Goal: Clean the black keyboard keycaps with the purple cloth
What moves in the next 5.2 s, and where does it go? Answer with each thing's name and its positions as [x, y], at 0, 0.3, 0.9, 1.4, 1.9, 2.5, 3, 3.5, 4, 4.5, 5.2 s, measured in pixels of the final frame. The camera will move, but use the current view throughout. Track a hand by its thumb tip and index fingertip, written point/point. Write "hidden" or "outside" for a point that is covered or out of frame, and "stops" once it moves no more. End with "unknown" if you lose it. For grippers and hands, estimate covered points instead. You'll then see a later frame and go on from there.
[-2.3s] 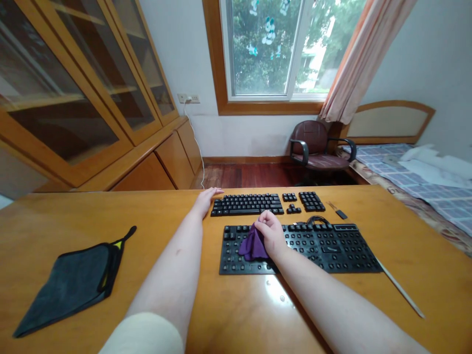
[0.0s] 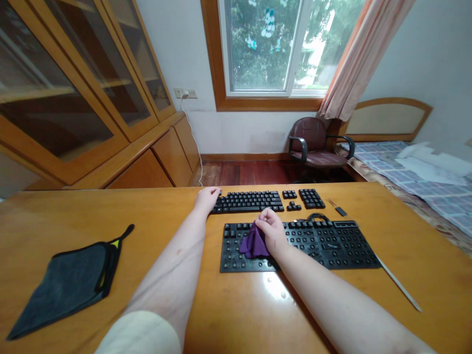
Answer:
purple cloth: [254, 243] [254, 243] [253, 242] [249, 234] [246, 235] [244, 236] [248, 240] [247, 239] stops
black keycap: hidden [211, 192] [201, 189] [237, 215] [243, 218] [243, 220] stops
left hand: [219, 190]/[222, 191] [217, 192]/[218, 192] [206, 188]/[206, 188] [240, 215]/[236, 209] [242, 223]/[242, 215] [243, 223]/[239, 219] [246, 227]/[241, 222] [246, 224]/[243, 219] [244, 223]/[241, 215] [244, 223]/[243, 215] [244, 224]/[243, 219]
right hand: [256, 221]/[263, 223] [256, 221]/[263, 222] [256, 221]/[263, 222] [256, 215]/[260, 217] [252, 223]/[252, 218] [247, 225]/[244, 217] [249, 224]/[249, 223] stops

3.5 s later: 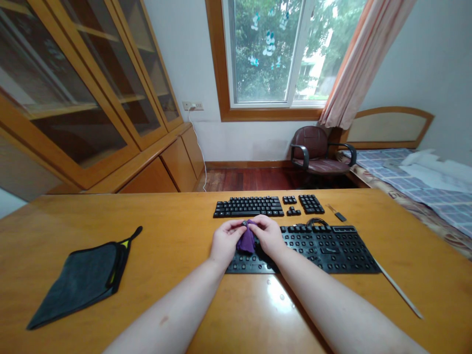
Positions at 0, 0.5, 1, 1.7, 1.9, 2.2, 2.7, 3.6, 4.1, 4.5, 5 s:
purple cloth: [247, 241] [246, 237] [246, 237] [247, 237] [246, 239] [246, 239] [248, 235] [249, 237] [254, 239] [257, 245] [254, 234]
left hand: [246, 227]/[244, 222] [244, 225]/[242, 218] [245, 226]/[244, 219] [245, 227]/[244, 222] [245, 226]/[244, 223] [246, 228]/[244, 220] [245, 231]/[244, 226] [244, 231]/[247, 223] [244, 228]/[240, 223] [242, 231]/[245, 226] [228, 220]/[232, 216]
right hand: [249, 225]/[248, 226] [250, 223]/[247, 223] [250, 224]/[247, 221] [250, 224]/[248, 224] [249, 226]/[246, 222] [250, 224]/[247, 224] [246, 229]/[247, 225] [247, 227]/[251, 225] [257, 227]/[258, 227] [245, 230]/[245, 225] [246, 233]/[244, 228]

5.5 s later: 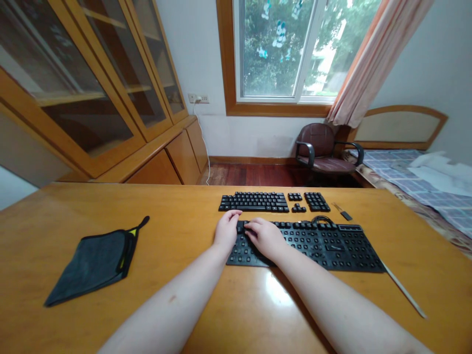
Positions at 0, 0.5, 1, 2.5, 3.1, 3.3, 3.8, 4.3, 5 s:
black keycap: hidden hidden hidden hidden hidden hidden [230, 185] [238, 213] [235, 219]
left hand: [237, 215]/[241, 213] [237, 215]/[242, 214] [238, 215]/[243, 214] [238, 190]/[237, 190] [236, 194]/[235, 194] [236, 193]/[235, 194] [233, 187]/[231, 186] [237, 213]/[236, 208] [233, 217]/[234, 217]
right hand: [247, 232]/[243, 227] [247, 230]/[243, 226] [247, 232]/[245, 232] [246, 232]/[245, 236] [246, 232]/[245, 236] [246, 232]/[245, 235] [246, 232]/[245, 235] [244, 236]/[248, 236] [246, 234]/[249, 234]

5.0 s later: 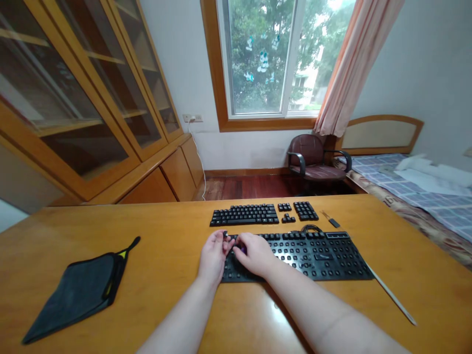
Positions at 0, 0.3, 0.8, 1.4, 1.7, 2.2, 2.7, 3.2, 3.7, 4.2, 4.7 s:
purple cloth: [243, 250] [245, 246] [246, 239] [242, 250] [236, 246] [235, 247] [235, 248] stops
black keycap: [225, 234] [236, 238] [228, 234] [236, 239] stops
left hand: [221, 232]/[224, 232] [236, 239]/[235, 234] [229, 236]/[228, 228] [238, 242]/[234, 237] [233, 238]/[229, 234] [232, 240]/[232, 233] stops
right hand: [236, 248]/[239, 248] [238, 243]/[239, 247] [249, 240]/[243, 238] [243, 233]/[244, 238] [239, 236]/[239, 233] [237, 243]/[237, 234] [236, 242]/[236, 234] [236, 242]/[234, 234] [238, 243]/[237, 235] [236, 245]/[235, 233] [236, 241]/[239, 231]

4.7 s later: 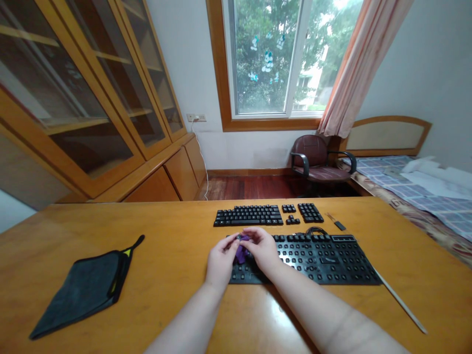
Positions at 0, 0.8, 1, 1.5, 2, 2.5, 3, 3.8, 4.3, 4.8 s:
purple cloth: [241, 252] [241, 251] [241, 247] [241, 254] [242, 255] [244, 255] [244, 249] [246, 251] [254, 254] [258, 235]
black keycap: [240, 237] hidden hidden hidden [240, 239] [241, 238] hidden hidden [238, 239] [248, 231]
right hand: [241, 242]/[243, 232] [244, 238]/[241, 236] [242, 243]/[239, 232] [240, 246]/[238, 233] [241, 245]/[240, 237] [243, 240]/[242, 238] [241, 243]/[241, 234] [241, 243]/[239, 237] [252, 235]/[250, 235] [248, 234]/[247, 229]

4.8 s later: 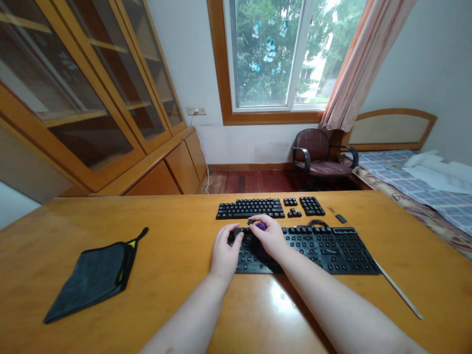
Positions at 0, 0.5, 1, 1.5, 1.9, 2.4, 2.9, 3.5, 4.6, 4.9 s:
purple cloth: [260, 227] [253, 237] hidden hidden hidden hidden hidden hidden [256, 233] [255, 233]
black keycap: [250, 223] [247, 234] [247, 235] [246, 236] [246, 237] [247, 237] hidden hidden hidden hidden
left hand: [240, 234]/[238, 226] [233, 230]/[235, 225] [234, 230]/[236, 226] [234, 231]/[237, 227] [240, 237]/[239, 229] [239, 235]/[239, 229] [230, 207]/[231, 206] [238, 201]/[238, 201] [244, 222]/[239, 224] [241, 227]/[239, 226]
right hand: [251, 226]/[249, 221] [250, 240]/[246, 235] [249, 239]/[246, 235] [248, 239]/[246, 236] [249, 238]/[247, 240] [249, 239]/[248, 242] [247, 237]/[248, 243] [247, 237]/[246, 242] [256, 237]/[253, 230] [258, 237]/[252, 231]

